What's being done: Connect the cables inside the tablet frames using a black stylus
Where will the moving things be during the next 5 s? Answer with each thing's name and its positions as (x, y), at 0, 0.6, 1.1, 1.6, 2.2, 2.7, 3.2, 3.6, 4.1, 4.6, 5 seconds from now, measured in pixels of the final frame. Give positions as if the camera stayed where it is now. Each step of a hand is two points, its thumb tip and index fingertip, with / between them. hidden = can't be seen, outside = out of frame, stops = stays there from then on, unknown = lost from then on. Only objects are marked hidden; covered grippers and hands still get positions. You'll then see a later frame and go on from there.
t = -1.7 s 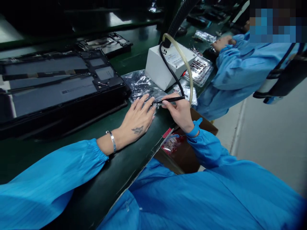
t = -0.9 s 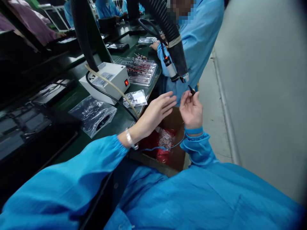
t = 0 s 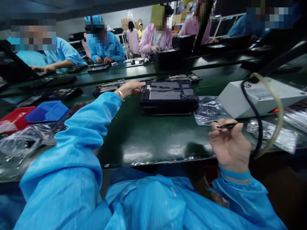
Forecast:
black tweezer-like stylus: (227, 126) (214, 122) (154, 108) (150, 115) (150, 115) (150, 115) (151, 115) (160, 113) (159, 113) (159, 113) (131, 118)
black tablet frame with silver plate: (168, 91) (149, 130) (143, 147) (143, 150) (140, 148) (137, 147) (135, 145) (128, 140) (131, 141) stops
left hand: (149, 84)/(142, 87) (121, 113)/(121, 109) (120, 129)/(121, 128) (133, 136)/(134, 131) (132, 136)/(134, 131) (133, 136)/(134, 130) (133, 136)/(134, 130) (126, 133)/(129, 123) (116, 116)/(119, 110) (98, 107)/(99, 106) (124, 130)/(127, 127)
right hand: (241, 123)/(225, 123) (227, 119)/(213, 122) (145, 111)/(147, 114) (142, 119)/(144, 122) (143, 119)/(145, 122) (142, 120)/(144, 122) (144, 119)/(145, 122) (152, 117)/(152, 118) unknown

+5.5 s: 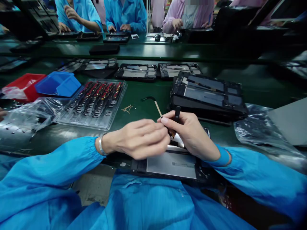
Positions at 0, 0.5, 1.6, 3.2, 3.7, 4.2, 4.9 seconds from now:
black tweezer-like stylus: (177, 115) (172, 127) (183, 113) hidden (204, 123) (189, 130) (206, 130)
black tablet frame with silver plate: (170, 158) (170, 158) (170, 158) (170, 158) (170, 158) (170, 158) (174, 151)
thin black flex cable: (157, 107) (160, 116) (164, 111) hidden (173, 125) (160, 116) (180, 131)
left hand: (163, 141)/(165, 138) (154, 122)/(151, 125) (163, 120)/(156, 126) (108, 174)/(113, 168) (171, 130)/(155, 134) (166, 122)/(164, 125) (158, 126)/(159, 125)
right hand: (159, 121)/(160, 124) (160, 125)/(156, 128) (165, 115)/(164, 113) unknown

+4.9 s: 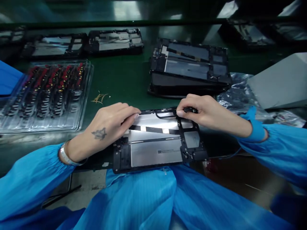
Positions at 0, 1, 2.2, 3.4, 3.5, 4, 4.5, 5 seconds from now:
black tweezer-like stylus: (190, 110) (185, 110) (183, 110) (164, 176) (164, 175) (172, 161) outside (264, 125)
black tablet frame with silver plate: (158, 139) (158, 140) (156, 141) (155, 137) (155, 135) (160, 135) hidden (192, 117)
thin black flex cable: (163, 116) (164, 115) (165, 114) (166, 113) (168, 111) (176, 98) hidden hidden
left hand: (136, 116)/(139, 114) (146, 124)/(148, 122) (145, 122)/(156, 116) (162, 105)/(157, 109) (162, 104)/(160, 107) (162, 97)/(169, 93) (165, 102)/(147, 108) (151, 87)/(135, 112)
right hand: (177, 113)/(178, 116) (176, 112)/(176, 115) (176, 112)/(180, 117) (168, 207)/(146, 158) (157, 202)/(146, 158) (166, 168)/(153, 166) (283, 114)/(292, 82) (230, 110)/(233, 83)

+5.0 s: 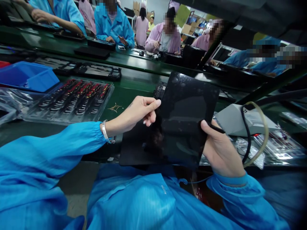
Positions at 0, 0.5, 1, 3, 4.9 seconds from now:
black tweezer-like stylus: (216, 128) (214, 129) (232, 136) (220, 128) (237, 141)
black tablet frame with silver plate: (182, 120) (179, 122) (215, 85) (139, 76) hidden
left hand: (162, 102)/(153, 113) (161, 103)/(152, 113) (160, 110)/(159, 107) (142, 67)/(141, 65) unknown
right hand: (200, 120)/(201, 108) (200, 120)/(199, 109) (200, 126)/(205, 110) (208, 127)/(212, 114) (229, 137)/(226, 135)

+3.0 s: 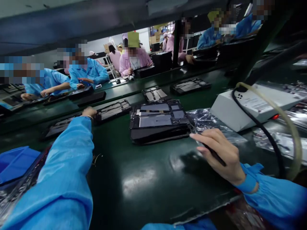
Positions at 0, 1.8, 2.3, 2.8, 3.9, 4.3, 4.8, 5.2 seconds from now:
black tweezer-like stylus: (209, 149) (249, 146) (248, 144) hidden (211, 161) (150, 147) (147, 150) (147, 149)
black tablet frame with silver plate: (113, 110) hidden hidden hidden (75, 139) stops
black tablet frame with silver plate and loose cable: (158, 116) hidden hidden (185, 197) (147, 185) (141, 201) (137, 199) (135, 201)
right hand: (196, 148)/(190, 134) (236, 144)/(232, 140) (236, 142)/(231, 139) unknown

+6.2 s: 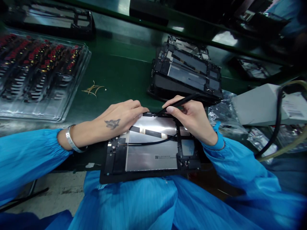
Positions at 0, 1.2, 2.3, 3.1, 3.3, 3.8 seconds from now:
black tweezer-like stylus: (177, 103) (194, 100) (171, 102) (163, 116) (170, 102) (171, 96)
thin black flex cable: hidden hidden (146, 89) (149, 102) (149, 102) (143, 88)
left hand: (140, 115)/(146, 113) (78, 50)/(81, 51) (153, 147)/(160, 137) (142, 115)/(135, 118) (98, 74)/(100, 79) (130, 92)/(135, 86)
right hand: (165, 106)/(163, 109) (178, 99)/(175, 97) (151, 104)/(147, 113) (149, 115)/(144, 118) (151, 107)/(149, 111) (149, 102)/(148, 106)

